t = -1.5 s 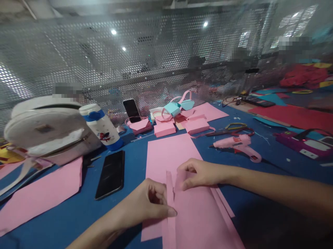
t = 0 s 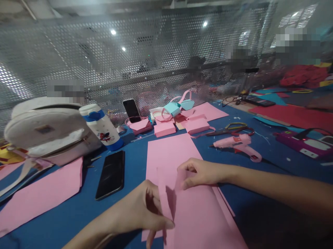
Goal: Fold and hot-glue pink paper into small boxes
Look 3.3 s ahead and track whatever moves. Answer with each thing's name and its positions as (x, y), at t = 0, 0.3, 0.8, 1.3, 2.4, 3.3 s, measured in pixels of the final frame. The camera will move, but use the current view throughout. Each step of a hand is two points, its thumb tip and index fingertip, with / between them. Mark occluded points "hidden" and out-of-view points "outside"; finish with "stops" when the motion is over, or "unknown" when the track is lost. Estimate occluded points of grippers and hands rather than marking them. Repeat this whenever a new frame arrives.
pink paper sheet: (200, 216) (199, 216) (200, 216) (197, 213) (175, 208) (170, 188)
narrow pink paper strip: (165, 204) (164, 206) (164, 206) (166, 203) (146, 194) (147, 173)
left hand: (175, 228)/(159, 237) (175, 238)/(170, 244) (171, 231)/(154, 237) (174, 238)/(154, 231) (157, 208)/(141, 205) (150, 182)/(142, 191)
right hand: (182, 193)/(181, 188) (181, 191)/(181, 188) (181, 191)/(181, 188) (180, 183)/(178, 181) (179, 183)/(164, 166) (175, 199)/(162, 172)

